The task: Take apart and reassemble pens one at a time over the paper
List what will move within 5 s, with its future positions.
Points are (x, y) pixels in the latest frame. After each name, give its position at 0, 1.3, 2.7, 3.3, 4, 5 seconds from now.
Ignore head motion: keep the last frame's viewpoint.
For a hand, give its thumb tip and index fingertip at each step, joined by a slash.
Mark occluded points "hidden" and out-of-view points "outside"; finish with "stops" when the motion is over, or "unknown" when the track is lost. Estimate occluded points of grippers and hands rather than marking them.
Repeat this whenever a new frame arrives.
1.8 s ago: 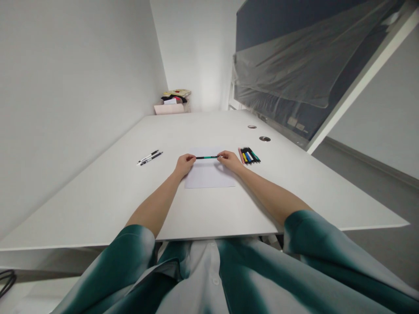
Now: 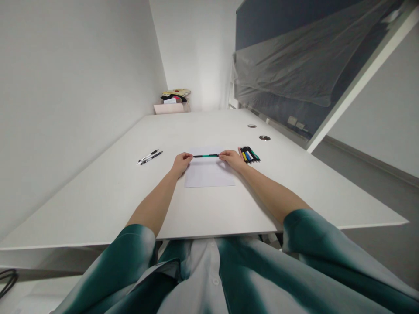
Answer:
left hand: (194, 158)/(193, 158) (193, 156)/(192, 159) (194, 154)/(191, 162) (194, 153)/(191, 162) (197, 159)/(195, 159) (205, 157)/(202, 165)
right hand: (219, 157)/(219, 158) (219, 155)/(219, 158) (220, 153)/(220, 160) (220, 152)/(220, 161) (220, 156)/(220, 154) (212, 163)/(211, 167)

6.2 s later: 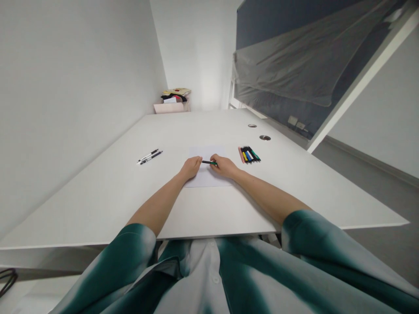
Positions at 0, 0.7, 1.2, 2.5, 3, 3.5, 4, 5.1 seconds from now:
green and black pen: (211, 162) (211, 162) (211, 162) (213, 161) (217, 156) (215, 159) (215, 160) (211, 160)
thin ink refill: hidden hidden hidden hidden (190, 152) (200, 157) (203, 159) (210, 162)
left hand: (203, 157)/(199, 166) (200, 155)/(199, 166) (200, 160)/(200, 162) (202, 161)/(200, 161) (184, 154)/(183, 153) (196, 157)/(194, 158) (202, 158)/(199, 160) (207, 161)/(203, 163)
right hand: (211, 165)/(209, 161) (210, 164)/(211, 162) (211, 164)/(212, 162) (212, 164)/(213, 162) (221, 158)/(219, 156) (220, 161)/(216, 159) (218, 162)/(214, 160) (209, 165)/(208, 163)

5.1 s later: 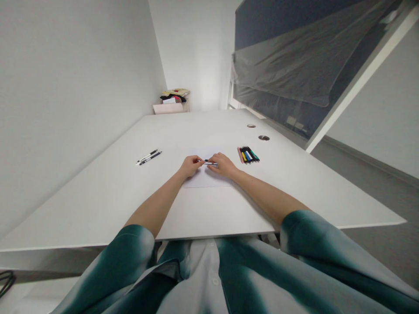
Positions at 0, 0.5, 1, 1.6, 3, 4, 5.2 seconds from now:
left hand: (206, 162)/(203, 164) (200, 162)/(201, 162) (197, 161)/(199, 160) (198, 166)/(200, 165) (186, 162)/(186, 160) (186, 162)/(185, 160) (198, 162)/(199, 159)
right hand: (208, 166)/(208, 164) (210, 167)/(210, 168) (211, 167)/(211, 168) (210, 168)/(209, 168) (219, 160)/(218, 161) stops

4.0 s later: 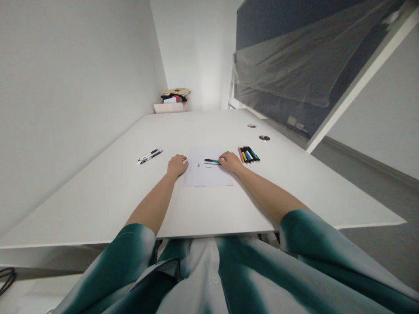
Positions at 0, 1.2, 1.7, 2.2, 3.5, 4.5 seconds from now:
left hand: (186, 162)/(186, 159) (198, 161)/(199, 159) (206, 168)/(207, 169) (204, 167)/(205, 168) (205, 164)/(206, 165) (202, 165)/(204, 165)
right hand: (219, 159)/(218, 160) (218, 159)/(216, 159) (214, 165)/(213, 165) (215, 162)/(213, 164) (211, 163)/(208, 164) (212, 165)/(209, 165)

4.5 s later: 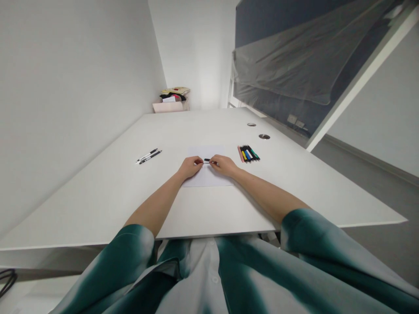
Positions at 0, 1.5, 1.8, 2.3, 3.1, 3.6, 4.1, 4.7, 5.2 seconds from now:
green and black pen: (208, 160) (208, 160) (208, 160) (213, 160) (216, 157) (217, 157) (215, 157) (212, 160) (211, 161)
thin ink refill: (207, 162) (207, 161) (208, 162) (205, 160) (198, 157) (197, 157) (200, 158) hidden hidden
left hand: (202, 164)/(204, 164) (204, 163)/(205, 161) (204, 164)/(206, 162) (201, 161)/(203, 162) (191, 159)/(194, 159) (190, 160)/(193, 159) (192, 161)/(195, 160) (199, 161)/(203, 159) (201, 162)/(202, 161)
right hand: (212, 164)/(209, 165) (212, 163)/(208, 164) (213, 164)/(209, 163) (215, 159)/(210, 158) (220, 159)/(216, 158) (220, 158)/(217, 157) (219, 159)/(215, 158) (215, 162)/(210, 160) (214, 163)/(210, 161)

